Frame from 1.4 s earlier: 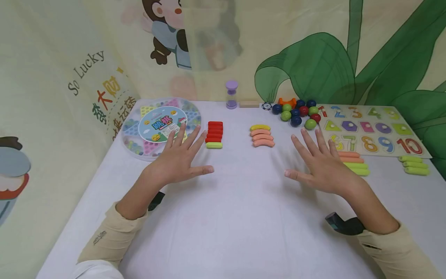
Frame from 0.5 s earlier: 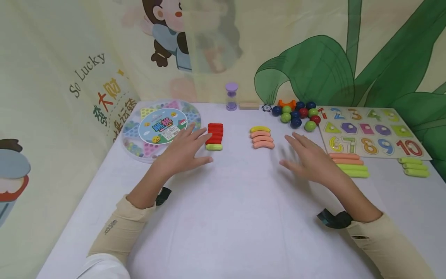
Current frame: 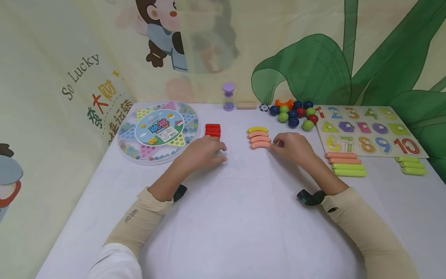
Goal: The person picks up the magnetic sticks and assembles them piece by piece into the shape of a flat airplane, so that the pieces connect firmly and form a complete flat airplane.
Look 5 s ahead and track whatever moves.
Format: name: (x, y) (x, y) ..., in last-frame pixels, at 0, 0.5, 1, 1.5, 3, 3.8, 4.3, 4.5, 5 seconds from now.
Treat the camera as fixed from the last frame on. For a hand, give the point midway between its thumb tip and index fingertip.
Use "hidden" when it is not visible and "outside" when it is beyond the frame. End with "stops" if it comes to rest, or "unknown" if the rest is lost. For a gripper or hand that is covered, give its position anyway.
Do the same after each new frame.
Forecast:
pink curved magnetic stick: (261, 144) (254, 151) (227, 171) (224, 172) (231, 186) stops
pink curved magnetic stick: (260, 139) (260, 139) (260, 139) (257, 139) (229, 163) stops
short lime magnetic stick: (212, 148) (212, 148) (212, 148) (212, 148) (212, 148) (212, 148) (212, 148) (212, 148) (221, 148)
left hand: (225, 157) (224, 158) (220, 163) (220, 167) (228, 167) (228, 171) (224, 176) stops
right hand: (272, 147) (262, 151) (232, 166) (254, 140) (237, 160) (288, 119) (245, 131) (221, 142) (224, 149)

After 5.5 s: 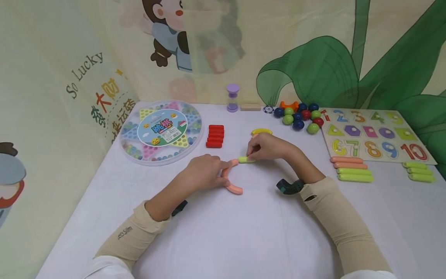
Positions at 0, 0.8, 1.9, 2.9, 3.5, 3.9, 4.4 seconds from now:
pink curved magnetic stick: (233, 189) (235, 189) (234, 189) (235, 188) (230, 187) (220, 183) (214, 182)
pink curved magnetic stick: (231, 164) (231, 165) (231, 165) (231, 164) (229, 164) (219, 161) (214, 159)
short lime magnetic stick: (246, 160) (250, 160) (247, 160) (247, 160) (246, 161) (236, 157) (230, 156)
short red magnetic stick: (214, 145) (214, 145) (212, 145) (248, 189) (248, 189) (239, 185) (231, 184)
left hand: (228, 179) (229, 178) (229, 176) (230, 177) (226, 174) (217, 170) (212, 169)
right hand: (248, 159) (250, 163) (215, 146) (250, 189) (254, 171) (263, 159) (262, 160)

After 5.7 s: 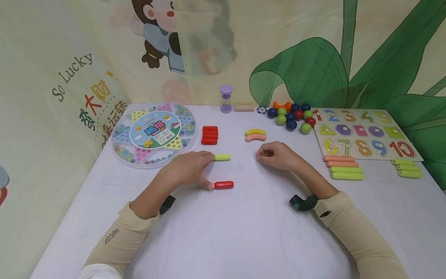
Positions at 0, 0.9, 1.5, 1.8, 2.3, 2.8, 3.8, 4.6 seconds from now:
dark blue magnetic ball: (291, 125) (291, 123) (263, 148) (237, 158) (237, 154) stops
dark blue magnetic ball: (290, 117) (290, 117) (290, 117) (290, 117) (290, 117) (290, 116) hidden (243, 178)
right hand: (257, 159) (288, 121) (257, 156) (229, 162) (232, 152) (285, 115) (296, 140) (237, 185)

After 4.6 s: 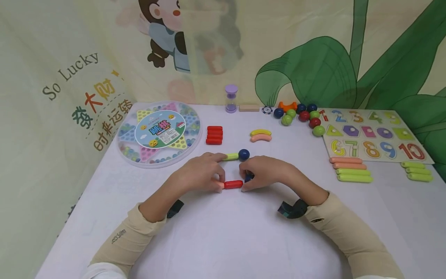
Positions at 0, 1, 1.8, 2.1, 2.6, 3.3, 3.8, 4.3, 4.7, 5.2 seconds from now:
short red magnetic stick: (214, 142) (214, 142) (237, 141) (242, 146) (243, 148) stops
dark blue magnetic ball: (248, 179) (249, 182) (249, 185) (249, 186) (248, 188) (244, 190) stops
green magnetic ball: (286, 119) (286, 119) (286, 119) (286, 119) (286, 119) (287, 117) (240, 130) (238, 137) stops
left hand: (222, 188) (225, 177) (220, 190) (220, 190) (219, 191) (217, 191) (220, 185) stops
right hand: (243, 187) (220, 141) (232, 145) (238, 142) (239, 142) (285, 122) (237, 128) (232, 140) (231, 134) (214, 141)

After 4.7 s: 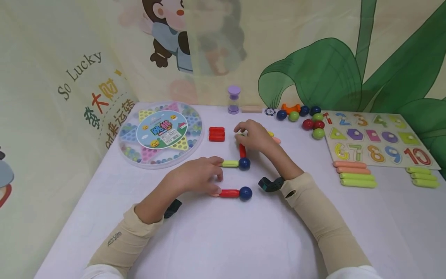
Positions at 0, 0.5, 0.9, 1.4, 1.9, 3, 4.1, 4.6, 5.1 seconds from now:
pink curved magnetic stick: (277, 140) (277, 140) (277, 140) (277, 140) (277, 140) (277, 140) (277, 140) (277, 140) (262, 144)
short red magnetic stick: (217, 139) (214, 140) (222, 135) (253, 200) (249, 211) (241, 211) (238, 208) stops
green magnetic ball: (318, 134) (318, 134) (318, 134) (318, 134) (318, 134) (291, 174) (238, 228) stops
left hand: (220, 190) (219, 189) (220, 190) (220, 189) (220, 190) (215, 181) (216, 181) (216, 180) (224, 181)
right hand: (233, 136) (216, 142) (217, 138) (246, 186) (243, 193) (282, 177) (229, 238) (238, 206) (262, 145)

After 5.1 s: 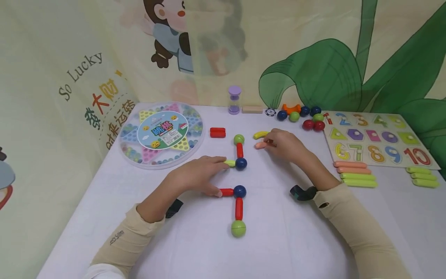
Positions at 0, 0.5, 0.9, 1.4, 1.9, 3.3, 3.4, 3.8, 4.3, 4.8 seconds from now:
pink curved magnetic stick: (263, 145) (249, 130) (249, 130) (249, 130) (251, 129) (252, 124) stops
yellow curved magnetic stick: (261, 134) (261, 133) (260, 133) (268, 139) (274, 175) (259, 218) (260, 215) (259, 212) (255, 216) (259, 217)
short lime magnetic stick: (229, 163) (229, 163) (229, 163) (229, 163) (229, 159) (228, 151) stops
short red magnetic stick: (226, 192) (226, 192) (226, 192) (226, 192) (227, 188) (229, 175) stops
short red magnetic stick: (240, 150) (240, 150) (240, 150) (240, 150) (240, 148) (240, 140) stops
short red magnetic stick: (239, 209) (239, 209) (239, 209) (239, 209) (239, 205) (242, 189) stops
dark blue magnetic ball: (241, 164) (241, 164) (241, 164) (241, 164) (240, 160) (239, 152) stops
dark blue magnetic ball: (240, 191) (240, 191) (240, 191) (240, 191) (240, 188) (242, 174) stops
green magnetic ball: (239, 139) (239, 139) (239, 139) (239, 139) (239, 137) (240, 130) stops
green magnetic ball: (238, 229) (238, 229) (238, 229) (238, 229) (238, 224) (242, 206) stops
right hand: (262, 146) (249, 132) (256, 125) (269, 141) (273, 178) (253, 224) (253, 222) (254, 218) (254, 218) (256, 168)

